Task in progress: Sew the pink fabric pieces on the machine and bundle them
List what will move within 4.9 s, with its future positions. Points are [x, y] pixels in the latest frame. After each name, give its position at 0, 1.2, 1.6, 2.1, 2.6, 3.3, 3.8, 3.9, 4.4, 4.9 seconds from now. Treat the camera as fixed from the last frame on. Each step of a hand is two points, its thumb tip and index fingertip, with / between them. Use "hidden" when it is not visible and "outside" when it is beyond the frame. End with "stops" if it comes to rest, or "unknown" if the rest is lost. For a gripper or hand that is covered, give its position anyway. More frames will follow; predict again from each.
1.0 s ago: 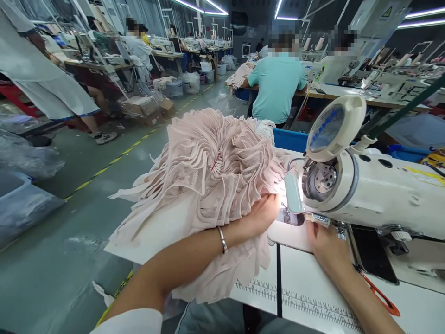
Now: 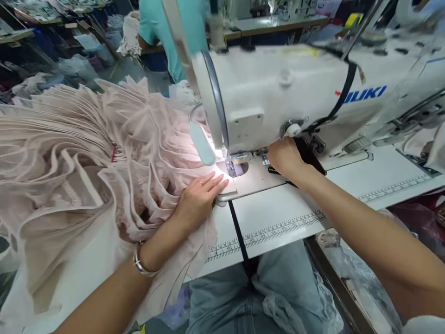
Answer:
bundle of pink fabric pieces: [115, 167] [121, 173] [127, 172] [132, 173] stops
left hand: [213, 189]/[228, 182] [228, 194]/[234, 182] [225, 188]/[233, 178] [234, 198]/[240, 183] [234, 192]/[241, 191] [236, 190]/[240, 182] [233, 189]/[239, 182] [233, 189]/[240, 180] stops
right hand: [261, 143]/[261, 146] [261, 173]/[257, 173] [246, 174]/[245, 176] [246, 176]/[246, 180] [244, 186]/[233, 177] [253, 175]/[236, 171] stops

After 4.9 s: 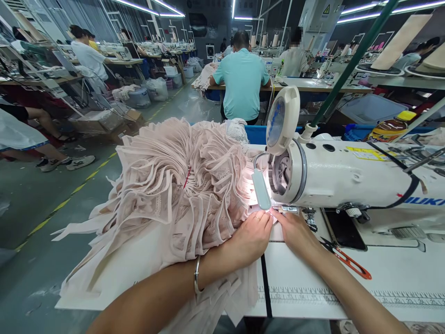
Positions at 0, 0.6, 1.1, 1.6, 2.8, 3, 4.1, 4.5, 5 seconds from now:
left hand: [266, 227]/[271, 222] [261, 220]/[260, 222] [264, 218]/[266, 222] [263, 226]/[259, 233] [258, 224]/[262, 228] [256, 223]/[265, 225] [261, 208]/[266, 209] [256, 212]/[259, 217] [262, 216]/[261, 207]
right hand: [285, 222]/[268, 211] [284, 222]/[268, 217] [281, 221]/[274, 218] [274, 223]/[274, 231] [286, 227]/[270, 227] [285, 227]/[270, 226] [286, 222]/[269, 212] [283, 216]/[273, 212] [289, 219]/[275, 211]

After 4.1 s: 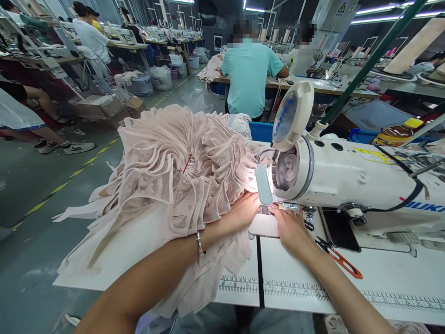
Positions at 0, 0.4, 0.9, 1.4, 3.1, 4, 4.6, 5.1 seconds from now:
left hand: [261, 204]/[265, 206] [256, 207]/[257, 213] [261, 212]/[261, 203] [261, 210]/[265, 199] unknown
right hand: [284, 220]/[268, 209] [281, 214]/[272, 210] [287, 217]/[274, 208] [285, 218]/[268, 206] [265, 238]/[257, 232] [294, 217]/[287, 218] [286, 223]/[283, 222] [287, 221]/[283, 220]

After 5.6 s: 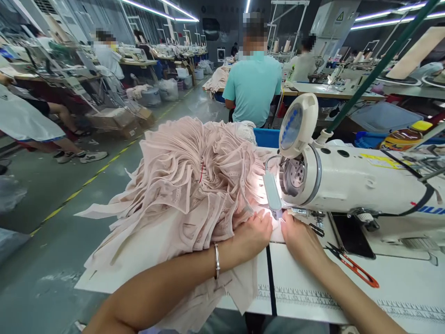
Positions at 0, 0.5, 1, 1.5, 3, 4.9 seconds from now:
bundle of pink fabric pieces: [201, 181] [200, 181] [201, 181] [201, 181] [224, 188] [208, 177]
left hand: [265, 225]/[269, 224] [272, 240]/[281, 228] [275, 237]/[281, 231] [275, 235]/[274, 238] [274, 240]/[284, 235] [273, 224]/[264, 226]
right hand: [284, 222]/[283, 223] [287, 224]/[285, 229] [287, 235]/[281, 222] [292, 229]/[276, 221] [384, 322]/[392, 326] unknown

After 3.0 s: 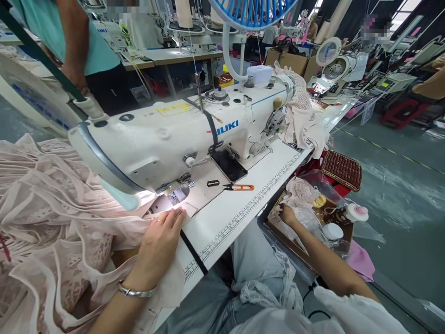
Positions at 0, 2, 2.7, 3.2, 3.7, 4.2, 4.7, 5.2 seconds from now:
bundle of pink fabric pieces: [31, 246] [64, 228] [64, 230] [42, 241] [19, 255] [26, 251] [19, 254] [21, 257]
left hand: [175, 224]/[185, 211] [187, 205]/[180, 213] [187, 206]/[179, 214] [180, 217]/[180, 215] [160, 215]/[170, 203] [180, 222]/[184, 206] [181, 216]/[184, 205] [177, 213]/[182, 218]

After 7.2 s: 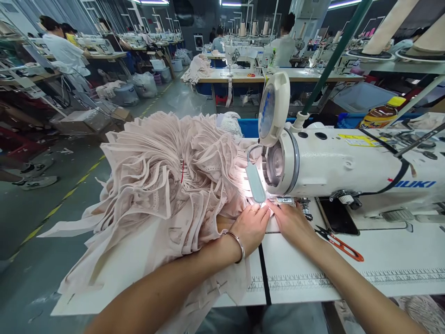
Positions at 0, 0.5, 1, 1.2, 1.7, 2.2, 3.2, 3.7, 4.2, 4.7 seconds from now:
left hand: [264, 218]/[268, 211] [256, 212]/[255, 215] [258, 211]/[260, 210] [264, 210]/[257, 215] [263, 217]/[262, 219] [257, 216]/[264, 214] [250, 218]/[264, 215] [255, 214]/[259, 212] [256, 211]/[255, 211] [254, 206]/[253, 206]
right hand: [279, 211]/[266, 207] [283, 213]/[267, 209] [283, 213]/[267, 208] [278, 214]/[269, 211] [275, 211]/[273, 216] [277, 216]/[271, 215] [280, 217]/[266, 219] [280, 215]/[265, 211] [283, 214]/[265, 206] [282, 209]/[271, 202]

